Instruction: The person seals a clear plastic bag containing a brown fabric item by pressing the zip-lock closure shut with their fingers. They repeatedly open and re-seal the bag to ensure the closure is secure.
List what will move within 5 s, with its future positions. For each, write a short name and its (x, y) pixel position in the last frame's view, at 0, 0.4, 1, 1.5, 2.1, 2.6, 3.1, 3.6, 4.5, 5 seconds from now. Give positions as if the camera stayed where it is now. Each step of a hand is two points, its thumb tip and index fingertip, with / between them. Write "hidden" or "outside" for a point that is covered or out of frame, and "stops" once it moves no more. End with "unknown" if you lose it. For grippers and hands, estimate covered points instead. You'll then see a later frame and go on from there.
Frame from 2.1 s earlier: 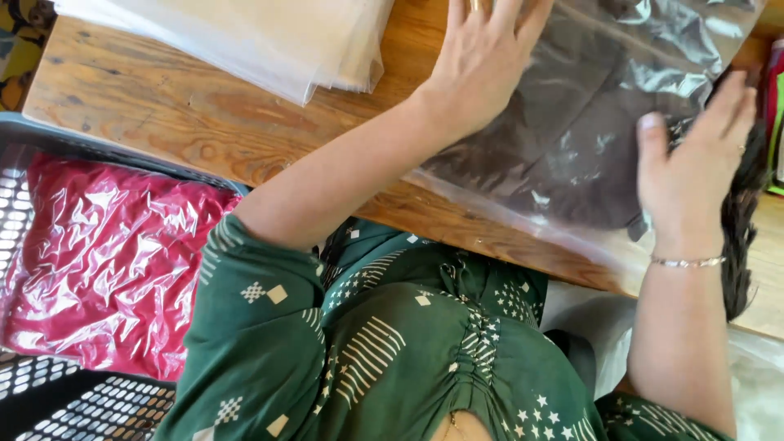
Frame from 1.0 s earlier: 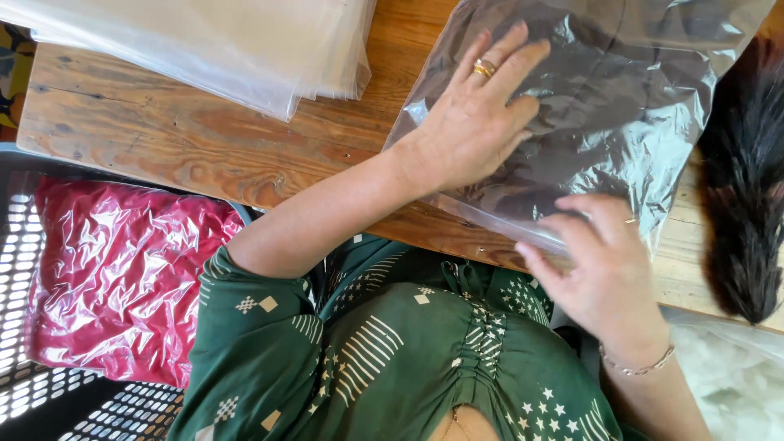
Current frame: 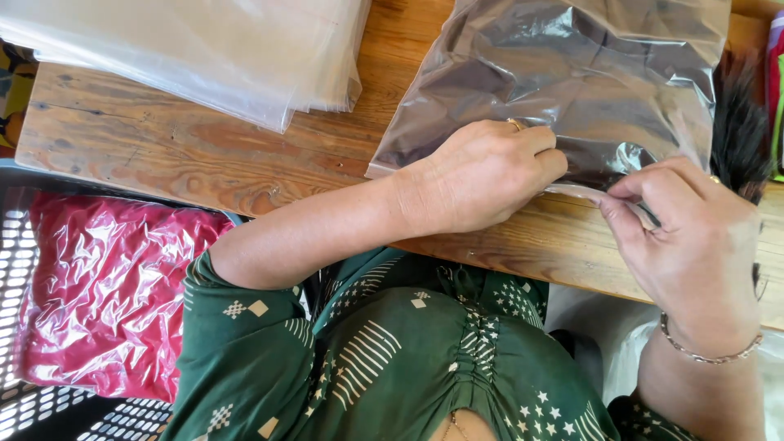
clear zip-lock bag with brown fabric: (566, 80) (563, 73) (568, 70) (569, 85) (569, 101) (587, 100) (598, 99) (608, 102) (624, 98) (620, 106)
left hand: (535, 170)/(532, 175) (555, 157)/(557, 168) (556, 172)/(545, 186) (544, 179)/(533, 190) (531, 192)/(530, 208) (525, 192)/(522, 201) (535, 203)/(534, 213) (525, 201)/(521, 211) (567, 209)/(557, 212) (559, 208)/(546, 209)
right hand: (610, 189)/(620, 198) (616, 169)/(623, 191) (599, 180)/(603, 197) (583, 189)/(590, 198) (570, 203)/(570, 219) (578, 212)/(592, 194) (575, 216)/(576, 216) (579, 220)/(583, 216) (580, 207)/(588, 214) (580, 202)/(580, 208)

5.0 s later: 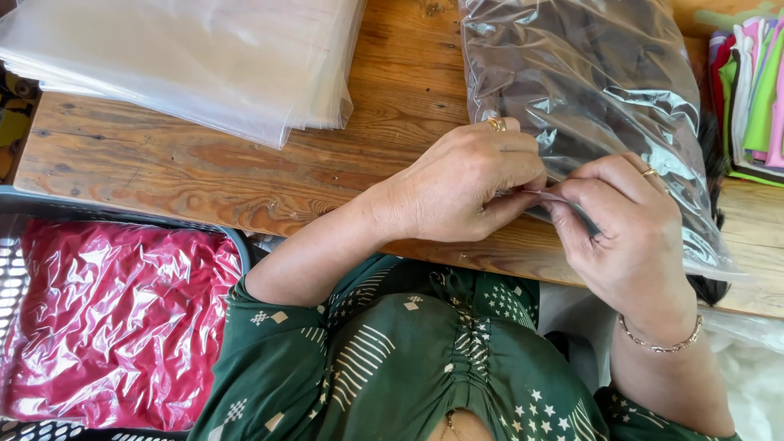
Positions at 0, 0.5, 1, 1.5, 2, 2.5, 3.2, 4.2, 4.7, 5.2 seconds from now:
clear zip-lock bag with brown fabric: (582, 104) (580, 98) (573, 81) (561, 79) (554, 78) (550, 76) (555, 80) (548, 81) (551, 84) (560, 85)
left hand: (538, 195)/(527, 197) (524, 175)/(494, 175) (473, 148)/(493, 112) (522, 157)/(518, 164) (530, 159)/(518, 166) (563, 164)/(557, 169) (586, 169)/(574, 179) (586, 178)/(584, 184) (580, 187)/(571, 193) (580, 191)/(581, 196)
right hand: (557, 192)/(557, 197) (574, 198)/(584, 213) (653, 207)/(654, 207) (638, 184)/(647, 168) (616, 178)/(639, 180) (614, 177)/(631, 177) (621, 175)/(643, 187) (617, 187)/(623, 197) (609, 192)/(617, 201) (622, 194)/(625, 206)

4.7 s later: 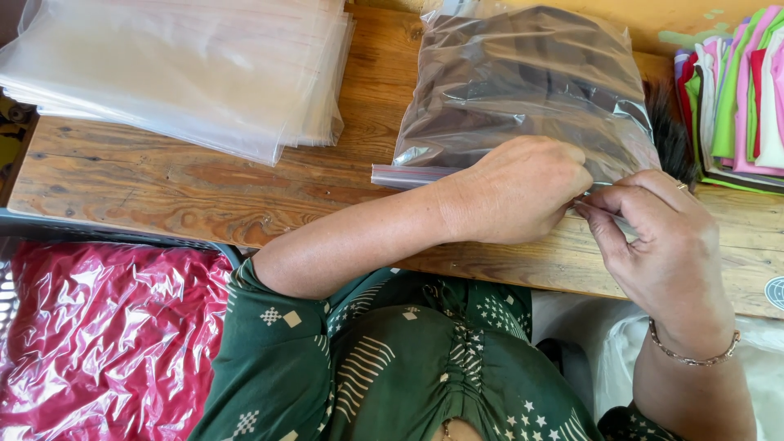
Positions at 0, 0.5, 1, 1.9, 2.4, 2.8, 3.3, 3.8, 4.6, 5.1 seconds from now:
clear zip-lock bag with brown fabric: (527, 100) (535, 101) (539, 108) (536, 117) (544, 121) (557, 126) (564, 131) (565, 128) (568, 129) (572, 130)
left hand: (560, 195)/(551, 201) (560, 199)/(560, 203) (552, 201)/(551, 210) (549, 202)/(552, 215) (532, 217)/(536, 227) (530, 236)/(533, 240) (536, 238)/(526, 241) (526, 229)/(525, 237) (529, 222)/(507, 228) (518, 235)/(502, 233)
right hand: (586, 199)/(594, 207) (598, 201)/(601, 211) (604, 208)/(605, 210) (593, 212)/(598, 232) (582, 215)/(592, 243) (573, 233)/(576, 243) (556, 250)/(567, 241) (556, 241)/(564, 224) (557, 226)/(552, 241) (562, 227)/(559, 237)

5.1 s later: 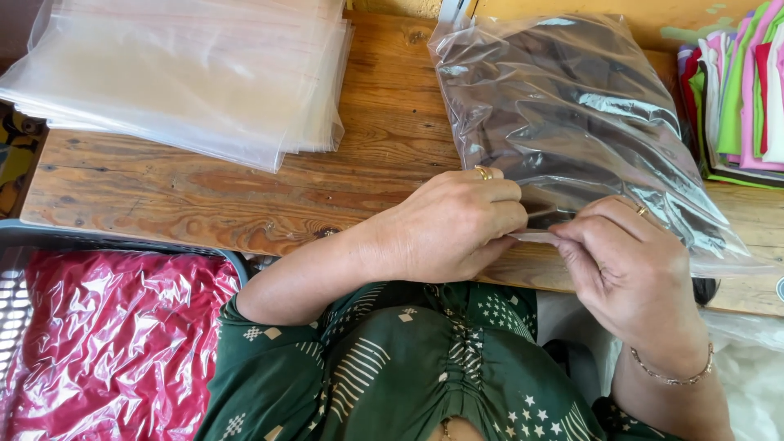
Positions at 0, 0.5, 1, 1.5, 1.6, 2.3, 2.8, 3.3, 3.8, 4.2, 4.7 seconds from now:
clear zip-lock bag with brown fabric: (570, 131) (572, 133) (573, 133) (562, 116) (557, 116) (523, 119) (502, 128) (494, 130) (487, 130) (488, 137) (509, 143)
left hand: (518, 237)/(501, 235) (529, 233)/(510, 237) (536, 230)/(517, 234) (477, 185)/(459, 200) (467, 176)/(447, 194) (389, 190)/(373, 202) (523, 289)/(522, 266) (532, 264)/(533, 270) (539, 271)/(538, 280) (499, 266)/(505, 278) (426, 257)/(427, 257)
right hand: (562, 228)/(559, 239) (551, 233)/(559, 242) (550, 229)/(554, 238) (609, 239)/(619, 250) (624, 240)/(634, 254) (647, 274)/(651, 283) (599, 265)/(602, 273) (566, 283)/(578, 295) (565, 287)/(578, 309) (583, 291)/(596, 312) (642, 299)/(647, 303)

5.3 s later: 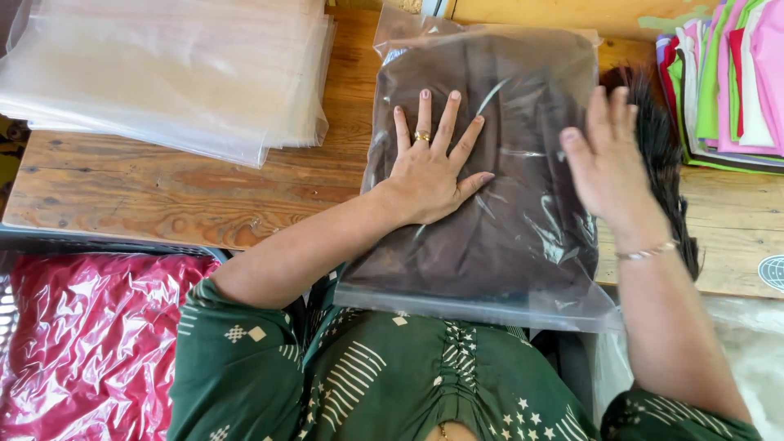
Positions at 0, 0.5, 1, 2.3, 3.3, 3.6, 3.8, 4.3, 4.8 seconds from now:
clear zip-lock bag with brown fabric: (480, 169) (460, 149) (460, 147) (462, 114) (470, 110) (471, 110) (474, 110) stops
left hand: (492, 172)/(482, 109) (472, 173)/(469, 114) (478, 176)/(460, 113) (503, 227)/(487, 223) (515, 220)/(518, 222) (511, 224)/(514, 221) (511, 228)/(515, 222) (513, 232)/(514, 223) (509, 221)/(512, 224)
right hand: (561, 129)/(596, 93) (496, 128)/(530, 78) (532, 205)/(564, 150) (537, 239)/(544, 215) (536, 211)/(540, 217) (531, 213)/(533, 210) (528, 217)/(527, 218) (522, 216)/(520, 220) (524, 221)/(525, 229)

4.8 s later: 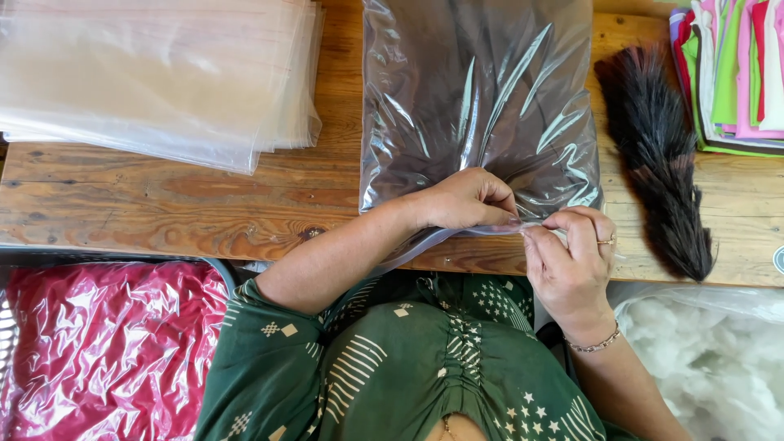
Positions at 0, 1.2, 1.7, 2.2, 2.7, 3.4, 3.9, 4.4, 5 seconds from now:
clear zip-lock bag with brown fabric: (478, 104) (475, 111) (475, 119) (474, 120) (479, 128) (471, 125) (470, 126) (466, 119) (466, 119)
left hand: (513, 221)/(517, 224) (516, 235)/(516, 228) (525, 252)/(524, 202) (518, 236)/(535, 172) (516, 268)/(544, 192) (517, 259)/(538, 179) (521, 251)/(538, 169) (532, 216)/(538, 154) (532, 224)/(540, 158)
right hand: (530, 223)/(531, 231) (536, 247)/(542, 232) (587, 252)/(593, 241) (619, 234)/(604, 216) (557, 226)/(586, 177) (548, 220)/(581, 172) (583, 216)/(631, 212) (548, 227)/(544, 233) (540, 226)/(536, 235)

